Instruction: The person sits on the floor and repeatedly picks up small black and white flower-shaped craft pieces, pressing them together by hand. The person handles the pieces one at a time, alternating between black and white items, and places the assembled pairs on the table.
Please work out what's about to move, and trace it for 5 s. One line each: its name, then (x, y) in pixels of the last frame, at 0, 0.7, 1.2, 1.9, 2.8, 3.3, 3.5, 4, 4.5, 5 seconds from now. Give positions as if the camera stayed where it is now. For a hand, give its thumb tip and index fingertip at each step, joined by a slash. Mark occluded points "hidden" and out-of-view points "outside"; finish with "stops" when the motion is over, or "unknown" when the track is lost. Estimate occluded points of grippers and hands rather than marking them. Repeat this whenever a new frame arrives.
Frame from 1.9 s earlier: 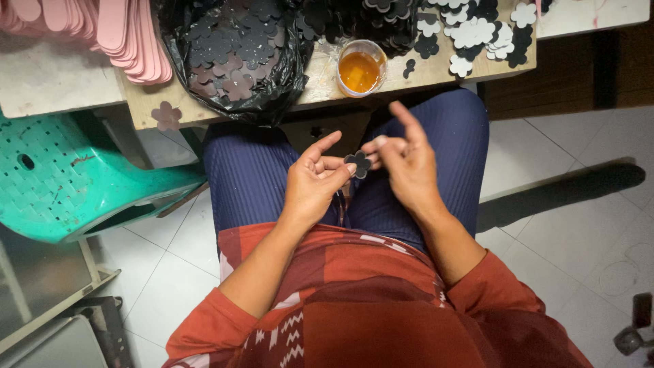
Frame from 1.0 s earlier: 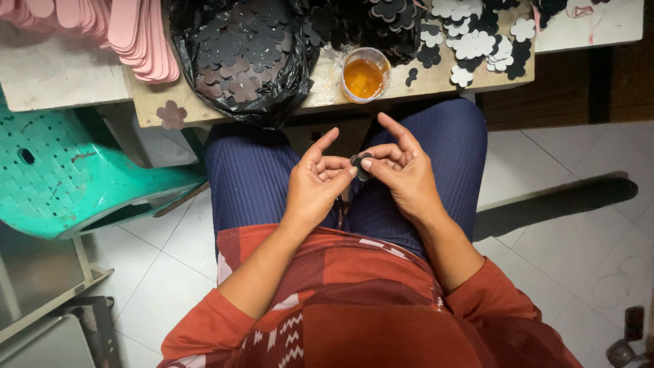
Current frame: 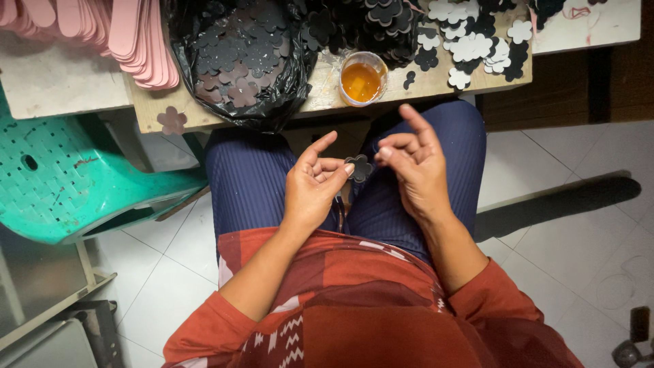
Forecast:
layered black and brown flower: (359, 169) (359, 162) (362, 165) (353, 153) hidden hidden hidden hidden hidden hidden
black and white flower cutout: hidden hidden hidden hidden hidden (502, 42) (485, 55) (400, 154) (374, 168) (361, 171)
left hand: (349, 167)/(333, 135) (353, 171)/(334, 136) (359, 174)/(347, 133) (343, 171)/(333, 131) (332, 152)/(329, 129) (336, 144)/(332, 122) (352, 155)/(350, 127) (409, 196)/(398, 117) (331, 152)/(332, 118) (346, 193)/(351, 152)
right hand: (385, 150)/(404, 109) (369, 166)/(383, 120) (372, 167)/(386, 119) (362, 153)/(380, 95) (488, 46)/outside (492, 42)/outside (492, 64)/(556, 18) (413, 154)/(510, 129) (392, 174)/(463, 137) (372, 171)/(443, 93)

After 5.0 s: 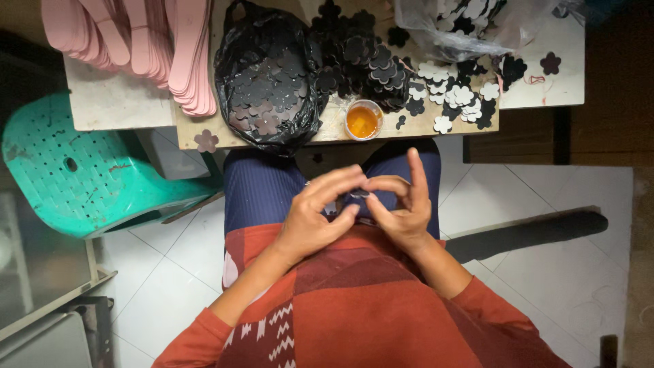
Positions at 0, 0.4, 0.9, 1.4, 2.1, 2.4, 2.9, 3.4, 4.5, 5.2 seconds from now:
black and white flower cutout: (360, 196) (317, 176) (314, 178) (312, 176) (315, 171) (328, 174) (329, 181) (327, 182) (327, 193) (328, 182)
left hand: (348, 211)/(354, 184) (317, 175)/(319, 164) (311, 177)/(314, 159) (310, 176)/(313, 159) (311, 172)/(311, 151) (315, 177)/(311, 145) (318, 184)/(310, 150) (314, 184)/(299, 150) (317, 187)/(316, 158) (221, 88)/(222, 74)
right hand: (367, 196)/(416, 150) (347, 149)/(360, 124) (338, 142)/(354, 119) (339, 143)/(356, 123) (351, 169)/(367, 158) (349, 198)/(339, 184) (340, 195)/(328, 182) (341, 197)/(322, 184) (337, 195)/(348, 159) (344, 185)/(361, 147)

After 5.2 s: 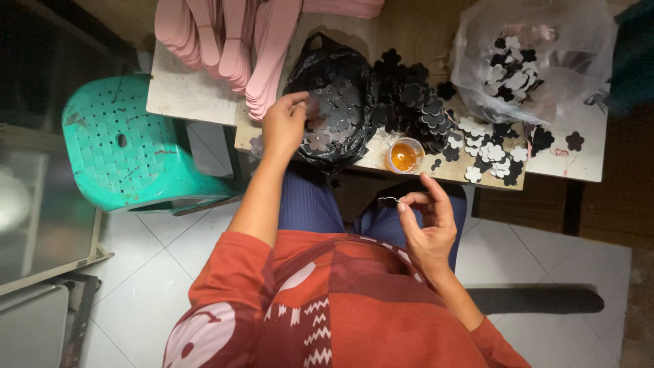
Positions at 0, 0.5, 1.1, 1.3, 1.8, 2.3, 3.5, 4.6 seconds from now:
black and white flower cutout: (387, 200) (374, 196) (386, 200) (389, 200) (386, 207) (382, 211) (380, 209) (386, 205)
brown flower cutout: (311, 105) (339, 136) (366, 195) (369, 198) (378, 203) (380, 211) (380, 210) (386, 204)
left hand: (304, 102)/(306, 91) (337, 139)/(341, 130) (369, 191)/(373, 181) (371, 193)/(376, 184) (367, 182)/(386, 186) (372, 187)/(385, 190) (380, 203)/(383, 180) (368, 194)/(365, 179)
right hand: (401, 205)/(424, 175) (387, 199)/(410, 166) (401, 203)/(420, 169) (404, 201)/(421, 168) (402, 204)/(415, 172) (400, 207)/(412, 175) (401, 202)/(418, 171) (395, 210)/(412, 176)

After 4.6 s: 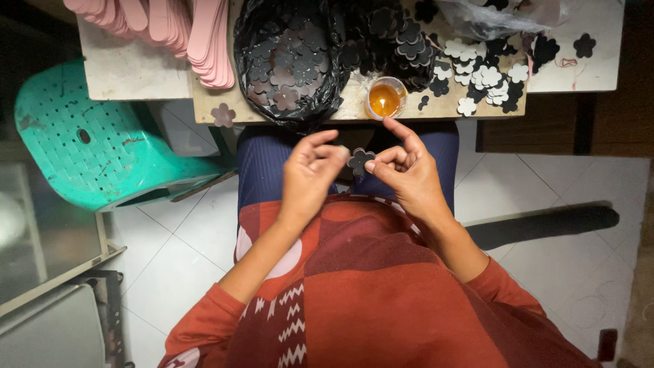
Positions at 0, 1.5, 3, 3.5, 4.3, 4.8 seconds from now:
small black flower cutout: hidden hidden (527, 78) (521, 76) (450, 125) hidden
left hand: (338, 152)/(333, 135) (362, 170)/(359, 141) (373, 151)/(374, 137) (377, 150)/(377, 134) (416, 161)/(417, 132) (380, 163)/(381, 142)
right hand: (370, 166)/(386, 122) (375, 162)/(381, 125) (519, 66)/(571, 30) (521, 80)/(575, 39) (455, 136)/(501, 104) (479, 80)/(517, 35)

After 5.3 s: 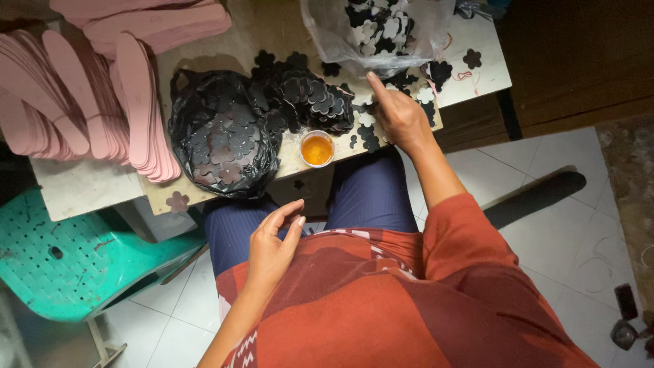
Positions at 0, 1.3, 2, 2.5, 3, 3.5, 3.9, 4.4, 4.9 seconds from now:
black and white flower cutout: hidden (350, 173) (285, 216) (280, 214) (276, 207) (282, 206) (285, 212) (288, 211) (288, 224)
left hand: (302, 220)/(300, 202) (328, 208)/(318, 180) (279, 209)/(283, 198) (275, 215)/(276, 198) (268, 212)/(265, 188) (270, 212)/(268, 186) (271, 215)/(271, 190) (273, 213)/(271, 189) (280, 220)/(282, 195)
right hand: (378, 104)/(368, 68) (366, 171)/(379, 159) (297, 180)/(304, 156) (295, 179)/(305, 158) (304, 195)/(313, 172) (303, 223)/(288, 215) (294, 220)/(278, 213) (311, 218)/(297, 213) (295, 222)/(287, 198)

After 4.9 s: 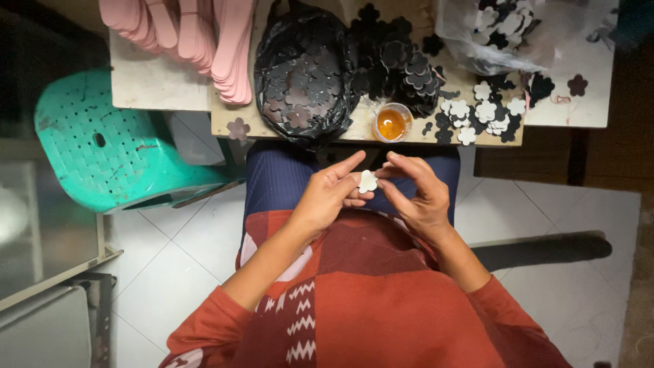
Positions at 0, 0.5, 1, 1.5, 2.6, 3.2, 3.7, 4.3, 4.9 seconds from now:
black and white flower cutout: (367, 182) (358, 174) (358, 171) (356, 171) (373, 176) (384, 175) (371, 182) stops
brown flower cutout: hidden hidden (290, 95) (281, 79) (363, 173) (367, 180) stops
left hand: (356, 177)/(361, 153) (347, 170)/(355, 151) (296, 103)/(286, 86) (279, 72)/(279, 60) (350, 162)/(365, 152) (352, 164)/(366, 154) (353, 165)/(362, 150) stops
right hand: (380, 181)/(389, 153) (370, 178)/(385, 144) (370, 179)/(385, 145) (370, 177)/(384, 143) (391, 176)/(404, 136) (403, 174)/(422, 128) (389, 182)/(403, 134) stops

